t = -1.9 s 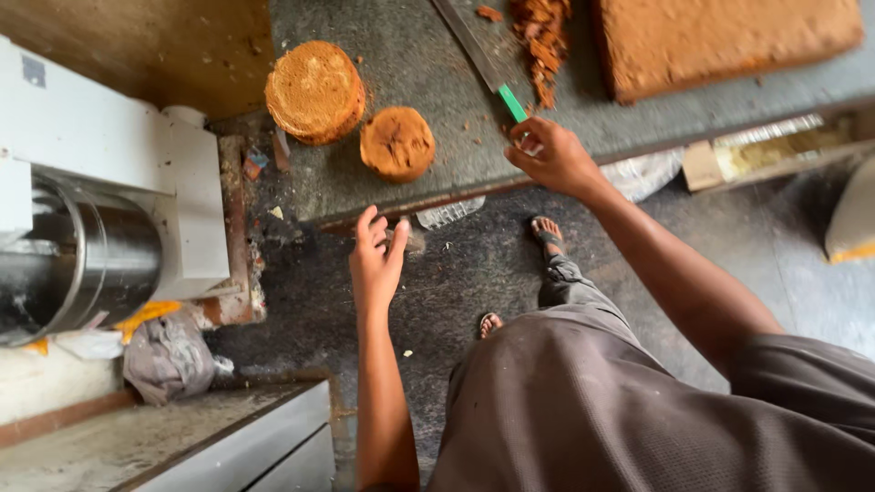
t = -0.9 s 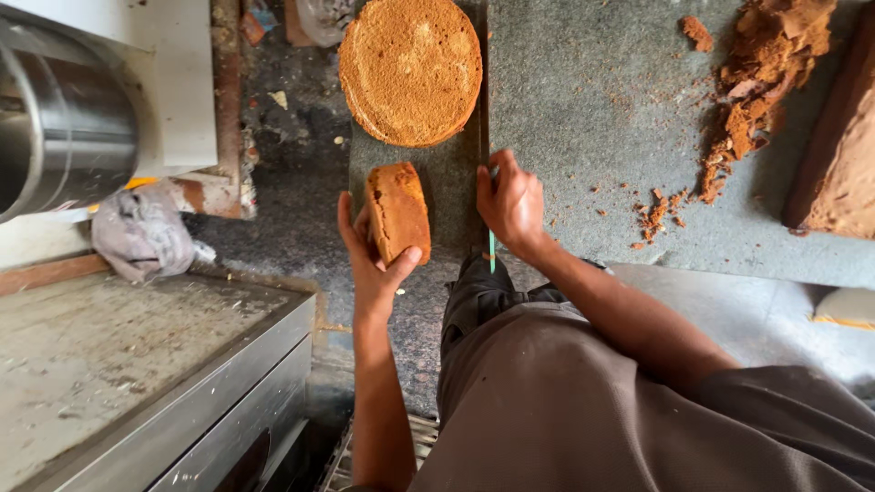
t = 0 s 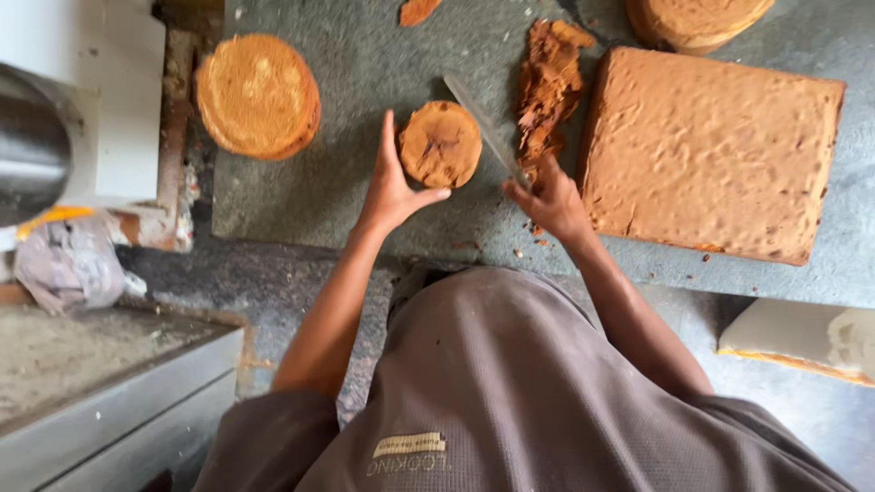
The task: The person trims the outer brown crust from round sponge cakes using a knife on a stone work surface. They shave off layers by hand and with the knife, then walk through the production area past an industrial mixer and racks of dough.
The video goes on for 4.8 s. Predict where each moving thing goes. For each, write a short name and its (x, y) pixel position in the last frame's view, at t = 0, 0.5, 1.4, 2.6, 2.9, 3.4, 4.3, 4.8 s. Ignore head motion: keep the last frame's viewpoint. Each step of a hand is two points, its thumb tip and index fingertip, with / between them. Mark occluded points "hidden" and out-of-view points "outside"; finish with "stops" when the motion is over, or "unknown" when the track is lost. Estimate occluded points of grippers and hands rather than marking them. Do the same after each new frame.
long knife with green handle: (495, 144) (503, 129) (494, 179) (499, 180) (496, 197) (472, 180) (479, 141) (485, 181)
small round sponge cake: (440, 144) (451, 141) (455, 139) (461, 132) (460, 131) (451, 138) (446, 136) (444, 141)
left hand: (447, 197)/(387, 116) (442, 131)/(428, 105) (442, 119)/(431, 101) (431, 117)/(431, 99) (427, 113)/(427, 96) (425, 153)/(408, 127) stops
right hand: (510, 183)/(527, 167) (514, 171)/(525, 194) (495, 197)/(507, 224) (496, 198)/(511, 222) (491, 211)/(504, 232) (474, 197)/(485, 218) (485, 172)/(501, 194) (486, 199)/(497, 218)

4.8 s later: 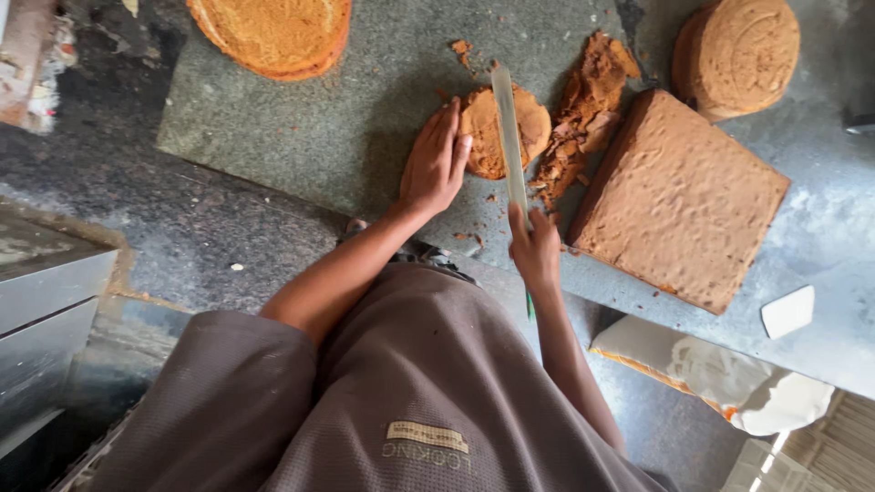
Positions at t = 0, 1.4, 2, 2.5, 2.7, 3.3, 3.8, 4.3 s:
long knife with green handle: (515, 180) (578, 188) (555, 155) (560, 177) (560, 157) (550, 141) (576, 166) (579, 153)
small round sponge cake: (503, 131) (525, 140) (526, 120) (533, 115) (539, 112) (537, 118) (555, 117) (553, 123)
left hand: (468, 132)/(455, 94) (524, 145)/(497, 106) (530, 141)/(511, 35) (536, 136)/(509, 12) (542, 138)/(517, 16) (532, 144)/(509, 15) (549, 139)/(527, 2) (554, 156)/(515, 38)
right hand: (513, 200)/(514, 221) (575, 206)/(559, 228) (559, 195)/(548, 218) (567, 208)/(561, 226) (562, 175)/(561, 198) (559, 176)/(547, 200) (575, 186)/(569, 206) (580, 178)/(577, 203)

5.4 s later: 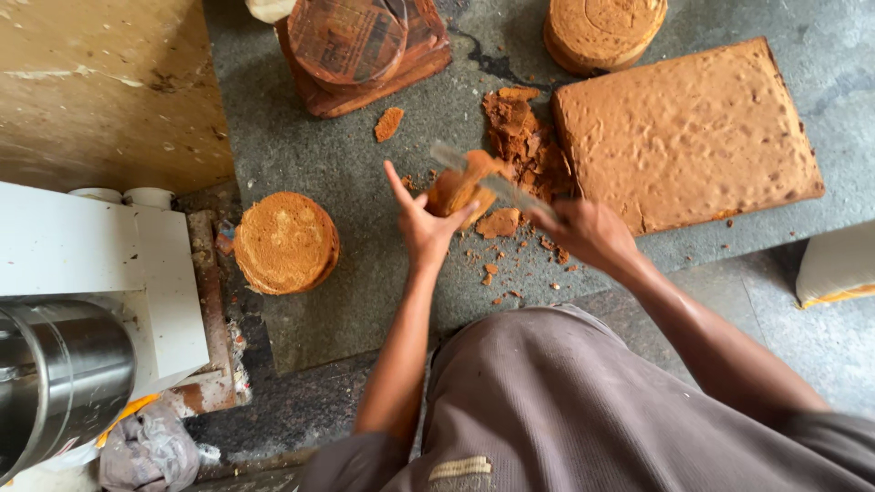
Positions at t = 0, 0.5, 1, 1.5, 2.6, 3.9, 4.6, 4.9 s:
long knife with green handle: (517, 197) (516, 203) (527, 213) (513, 202) (494, 192) (523, 223) (499, 196) (502, 196)
small round sponge cake: (462, 190) (467, 186) (461, 195) (474, 183) (475, 198) (454, 214) (465, 206) (468, 206)
left hand: (478, 205)/(387, 167) (481, 201)/(393, 154) (477, 207)/(388, 162) (491, 199)/(406, 151) (498, 206)/(410, 164) (473, 221)/(380, 187) (484, 220)/(398, 178) (487, 214)/(403, 173)
right hand: (527, 213)/(548, 225) (517, 217)/(547, 231) (534, 220)/(556, 236) (518, 214)/(548, 231) (511, 208)/(543, 227) (534, 237)/(565, 262) (519, 219)/(548, 247) (519, 216)/(549, 244)

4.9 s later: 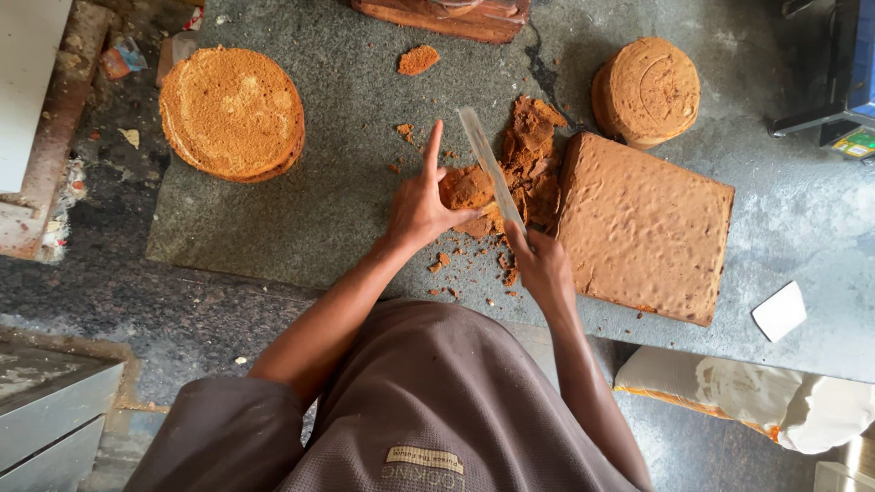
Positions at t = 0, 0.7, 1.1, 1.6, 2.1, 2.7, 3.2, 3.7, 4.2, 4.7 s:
long knife with green handle: (505, 201) (511, 248) (529, 222) (414, 231) (511, 237) (514, 216) (500, 198) (494, 192) (477, 216) (460, 233)
small round sponge cake: (472, 193) (480, 182) (409, 192) (282, 208) (446, 180) (460, 179) (467, 176) (466, 176) stops
pile of cake crust trimmings: (530, 164) (530, 164) (519, 187) (509, 182) (526, 180) (530, 173) stops
left hand: (483, 210)/(429, 123) (481, 192)/(419, 117) (403, 196)/(336, 143) (256, 196)/(222, 174) (427, 211)/(402, 168) (478, 198)/(456, 133) (484, 181)/(471, 137) (483, 179)/(470, 137) (475, 171)/(468, 134) (483, 177)/(467, 133)
right hand: (512, 229)/(520, 266) (513, 262)/(530, 288) (517, 258)/(520, 247) (421, 236)/(424, 239) (514, 247)/(519, 244) (514, 240)/(504, 257) (502, 213)/(494, 240) (496, 210)/(492, 240) (480, 226)/(479, 258) (457, 240)/(458, 269)

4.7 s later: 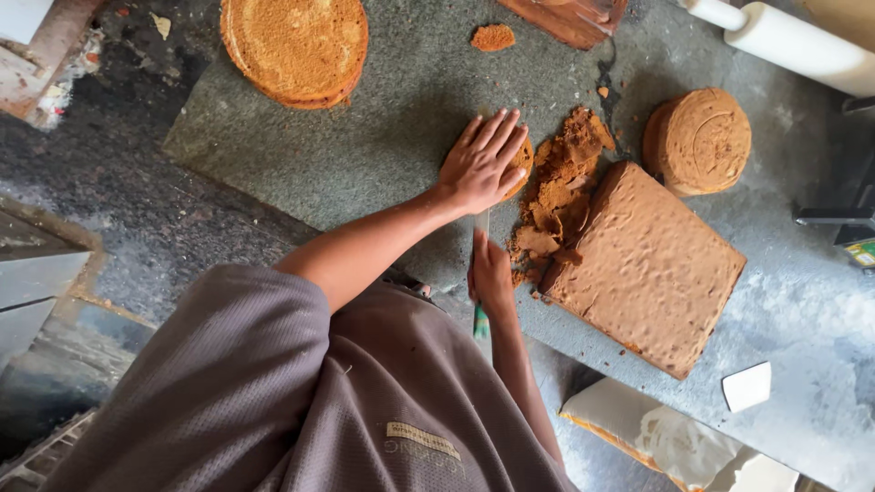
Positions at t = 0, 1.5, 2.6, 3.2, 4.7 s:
long knife with green handle: (483, 221) (521, 203) (484, 224) (471, 231) (552, 235)
small round sponge cake: (500, 163) (501, 168) (494, 164) (489, 175) (370, 141)
thin round sponge layer: hidden hidden hidden (492, 168) (315, 181)
left hand: (523, 173)/(520, 124) (519, 173)/(522, 128) (518, 167)/(518, 123) (485, 189)/(491, 120) (354, 143)/(340, 113)
right hand: (478, 227)/(469, 256) (521, 216)/(507, 246) (480, 228)/(477, 265) (473, 251)/(474, 280) (546, 258)/(527, 279)

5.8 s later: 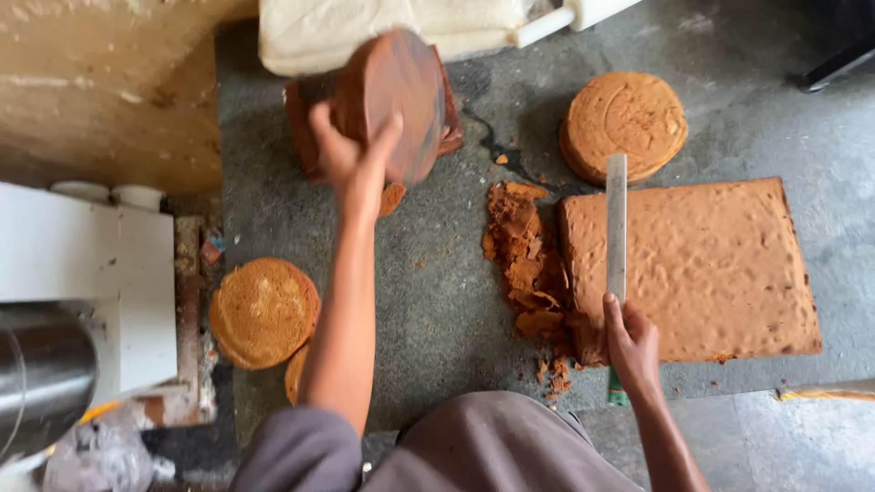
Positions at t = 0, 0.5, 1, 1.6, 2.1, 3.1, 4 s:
long knife with green handle: (617, 273) (629, 292) stops
dark round cake with paper lining: (392, 107) (452, 317) (448, 337) (441, 344) (413, 357) (420, 352) (407, 312)
left hand: (391, 127)/(340, 111) (479, 383)/(426, 324) (481, 402)/(433, 334) (475, 408)/(422, 340) (442, 408)/(374, 341) (435, 408)/(377, 336) (376, 325)/(370, 303)
right hand: (615, 300)/(607, 329) (481, 291)/(485, 279) (469, 352)/(473, 350) (460, 360)/(466, 353) (454, 347)/(448, 352) (422, 347)/(435, 346) (494, 341)/(491, 349)

